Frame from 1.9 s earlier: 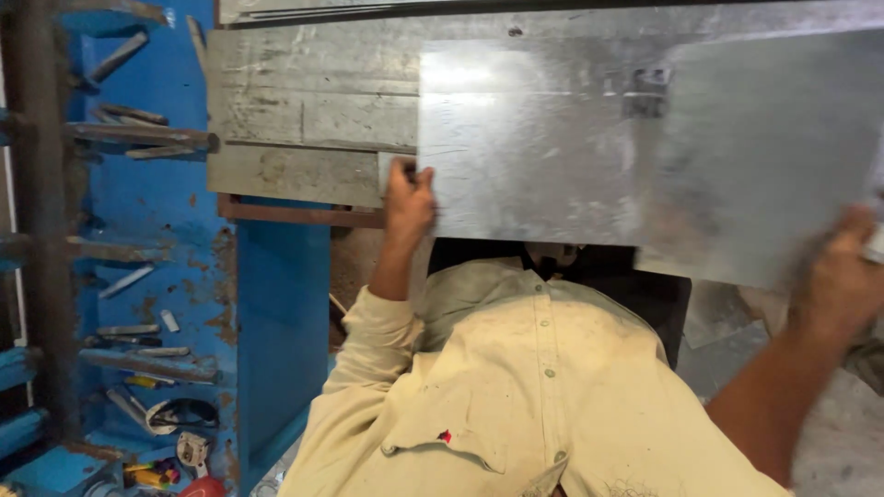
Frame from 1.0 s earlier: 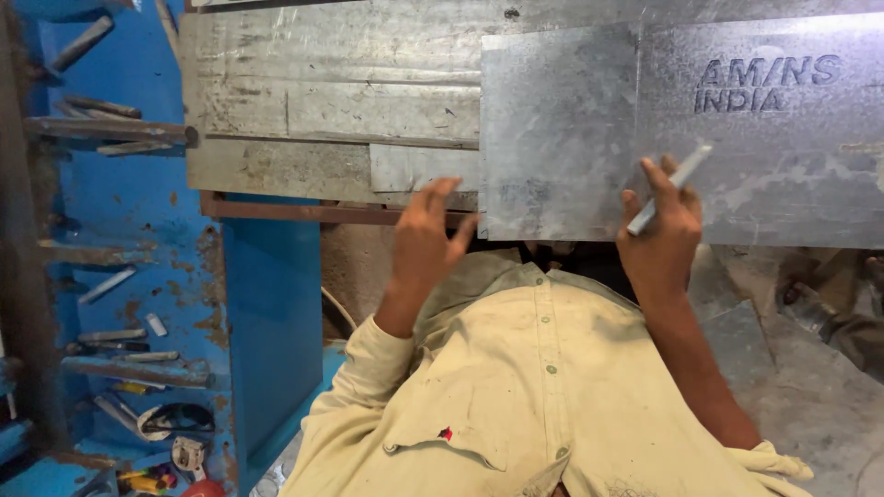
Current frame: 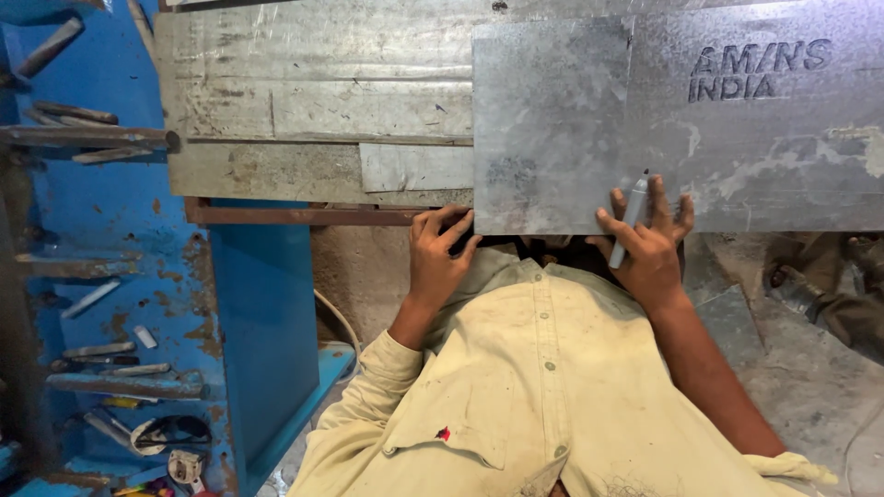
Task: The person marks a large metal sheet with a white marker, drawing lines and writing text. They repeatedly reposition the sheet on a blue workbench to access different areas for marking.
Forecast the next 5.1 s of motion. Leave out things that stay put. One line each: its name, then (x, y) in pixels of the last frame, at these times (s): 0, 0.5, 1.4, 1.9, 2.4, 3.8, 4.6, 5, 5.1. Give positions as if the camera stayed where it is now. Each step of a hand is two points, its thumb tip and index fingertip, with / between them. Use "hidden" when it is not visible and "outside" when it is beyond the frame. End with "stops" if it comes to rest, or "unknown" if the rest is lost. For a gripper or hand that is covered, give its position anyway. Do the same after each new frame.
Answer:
left hand: (478, 239)/(472, 213) (477, 240)/(473, 220) (480, 238)/(474, 223) (480, 238)/(475, 223) (484, 241)/(472, 219) (483, 234)/(453, 211) (598, 174)/(589, 118) (593, 166)/(586, 107) (593, 167)/(587, 107)
right hand: (592, 237)/(600, 215) (591, 232)/(599, 214) (595, 236)/(601, 218) (598, 232)/(603, 216) (597, 235)/(607, 221) (608, 229)/(611, 220) (617, 241)/(614, 234) (604, 246)/(610, 234) (603, 242)/(609, 235)

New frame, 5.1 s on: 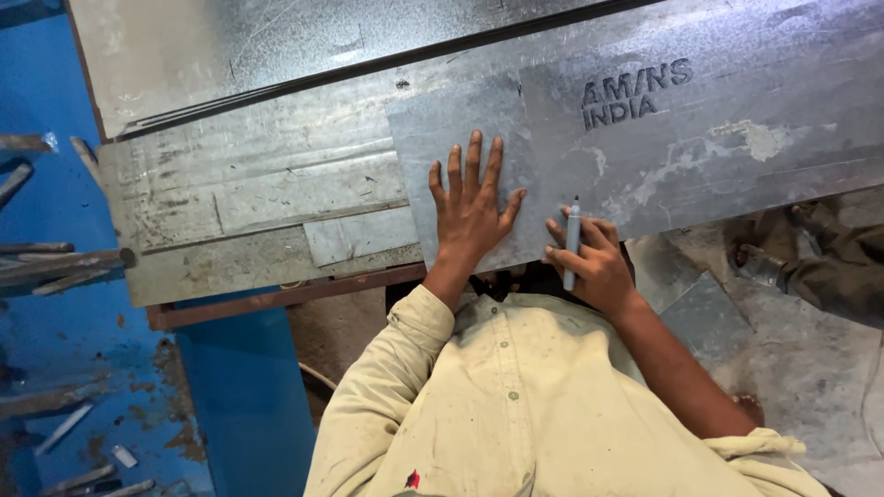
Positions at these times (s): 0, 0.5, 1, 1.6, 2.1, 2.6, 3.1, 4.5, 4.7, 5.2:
white marker pen: (572, 244) (589, 142) (564, 99) (565, 89) (564, 69) (593, 116) (602, 252) (779, 222) (780, 221) (771, 224)
left hand: (521, 191)/(499, 141) (536, 199)/(516, 142) (537, 199)/(517, 141) (535, 198)/(516, 140) (534, 198)/(514, 139) (537, 201)/(515, 141) (536, 198)/(515, 139) (423, 295)/(421, 304) (434, 281)/(448, 293) (428, 283)/(442, 291)
right hand: (547, 259)/(551, 252) (591, 137)/(575, 123) (547, 88)/(546, 77) (544, 82)/(545, 85) (541, 60)/(544, 65) (570, 108)/(569, 111) (580, 236)/(585, 228) (763, 222)/(754, 198) (772, 210)/(757, 199) (782, 209)/(743, 195)

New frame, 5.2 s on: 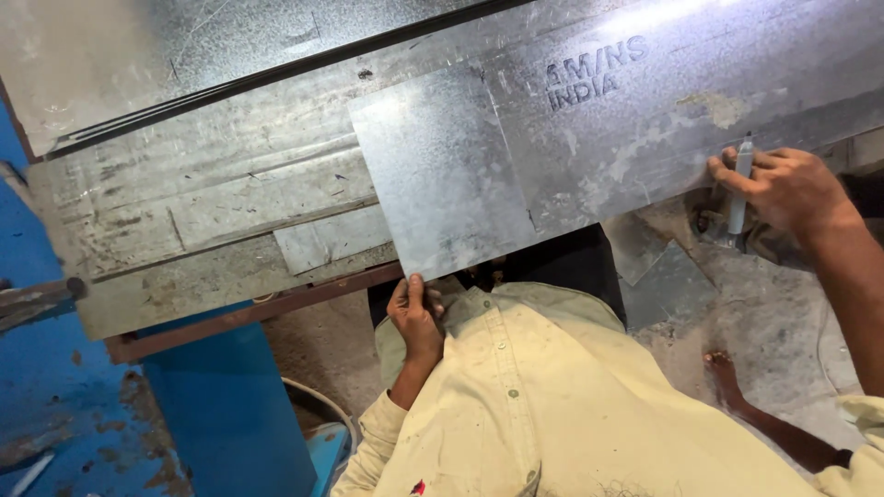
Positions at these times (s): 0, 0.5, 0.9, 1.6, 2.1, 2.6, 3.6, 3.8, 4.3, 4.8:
long metal sheet stamped AM/NS INDIA: (638, 108) (558, 134) (510, 135) (518, 126) stops
small rectangular metal template plate: (442, 168) (339, 194) (329, 191) (332, 193) (418, 159) (447, 146) stops
white marker pen: (740, 186) (639, 221) (619, 201) (502, 230) (516, 229) (541, 223) (540, 234) (541, 232) stops
left hand: (411, 275)/(427, 282) (317, 302)/(331, 309) (291, 270)/(245, 268) (346, 231)/(287, 229) (465, 234)/(407, 192) (423, 279)/(373, 218) (430, 272)/(398, 210) (426, 269)/(401, 212) stops
right hand: (749, 170)/(712, 160) (642, 206)/(615, 198) (581, 208)/(588, 195) (477, 264)/(472, 218) (491, 265)/(484, 216) (521, 233)/(511, 213) (518, 233)/(515, 217) (519, 231)/(513, 217) stops

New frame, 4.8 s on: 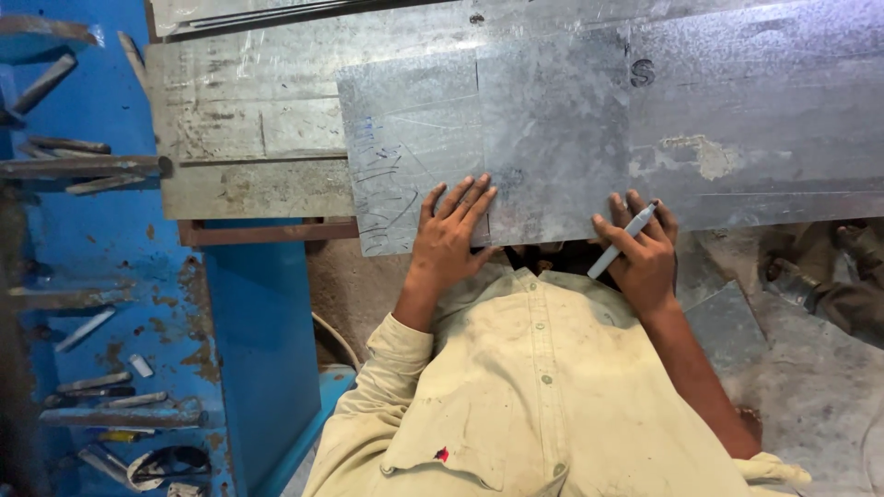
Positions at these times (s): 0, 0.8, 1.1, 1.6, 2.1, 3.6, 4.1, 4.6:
white marker pen: (622, 240) (619, 240) (640, 236) (663, 240) (659, 241) (669, 251) (883, 133) outside
left hand: (495, 248)/(491, 188) (494, 247)/(490, 187) (494, 253)/(490, 189) (495, 244)/(492, 189) (492, 242)/(489, 188) (543, 192)/(586, 119) (555, 180)/(595, 115) (552, 182)/(597, 113)
right hand: (596, 235)/(596, 218) (591, 234)/(594, 218) (603, 242)/(615, 220) (627, 237)/(632, 221) (622, 231)/(626, 224) (639, 250)/(651, 238) outside/(838, 105) outside

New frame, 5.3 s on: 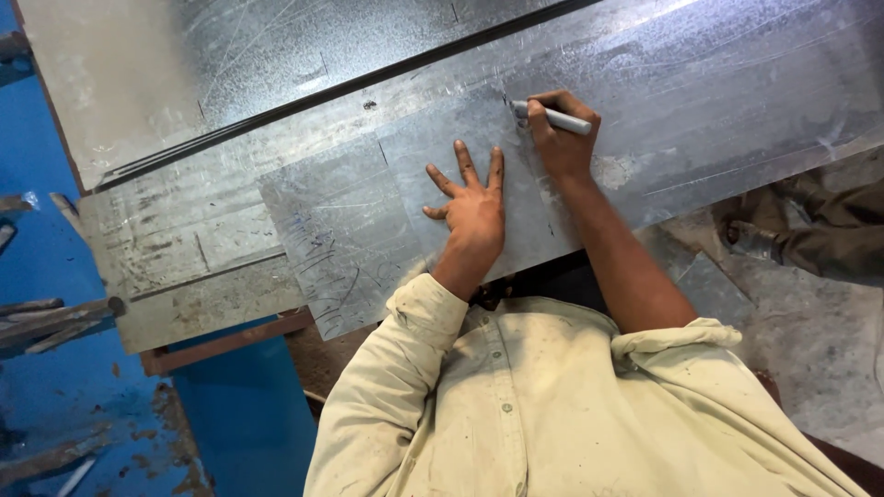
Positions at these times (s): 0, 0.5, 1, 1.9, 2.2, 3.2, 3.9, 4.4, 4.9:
long metal sheet stamped AM/NS INDIA: (587, 149) (587, 149) (587, 149) (587, 149) (587, 149) (495, 166) (440, 160) (502, 179) (498, 165)
small rectangular metal template plate: (464, 186) (464, 186) (464, 186) (464, 186) (464, 186) (479, 171) (342, 195) (353, 227) (400, 211)
white marker pen: (551, 116) (540, 105) (561, 101) (588, 249) (590, 256) hidden (622, 221) (585, 241) (528, 257)
left hand: (479, 217)/(498, 148) (476, 221)/(497, 147) (471, 219)/(501, 145) (462, 217)/(495, 146) (464, 215)/(497, 144) (401, 291)/(423, 299) (261, 316)/(278, 314) (318, 268)/(277, 264) (416, 244)/(360, 228)
right hand: (535, 101)/(532, 101) (519, 96)/(520, 94) (540, 91)/(540, 95) (565, 232)/(572, 226) (566, 242)/(574, 239) unknown

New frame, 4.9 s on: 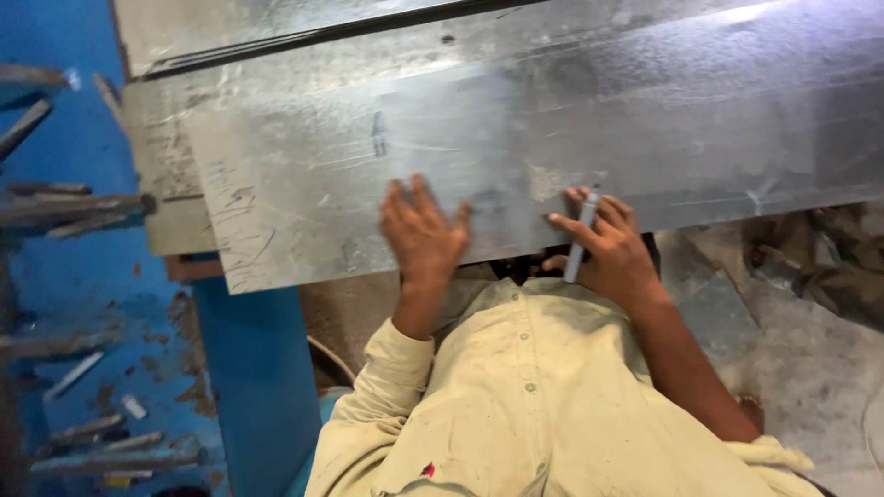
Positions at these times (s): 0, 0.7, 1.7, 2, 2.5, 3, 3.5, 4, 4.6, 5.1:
small rectangular metal template plate: (456, 166) (483, 157) (724, 237) (713, 224) (759, 209) (280, 181) (252, 191) (290, 164) (526, 160) (526, 140)
white marker pen: (581, 235) (564, 254) (811, 375) (765, 374) (837, 371) (616, 129) (541, 259) (601, 233) (575, 241) (570, 222)
left hand: (463, 203)/(410, 176) (454, 266)/(437, 237) (599, 215)/(617, 216) (653, 235)/(649, 212) (656, 240)/(651, 202) (280, 261)/(240, 247) (253, 271)/(224, 256) (285, 248)/(249, 232) (477, 187)/(464, 162) (475, 256)/(441, 199)
right hand: (546, 263)/(555, 219) (552, 244)/(547, 238) (781, 342)/(786, 338) (717, 342)/(750, 344) (814, 349)/(827, 338) (592, 121)/(603, 87) (528, 258)/(517, 240) (581, 232)/(586, 212) (559, 242)/(544, 219) (564, 220)/(544, 202)

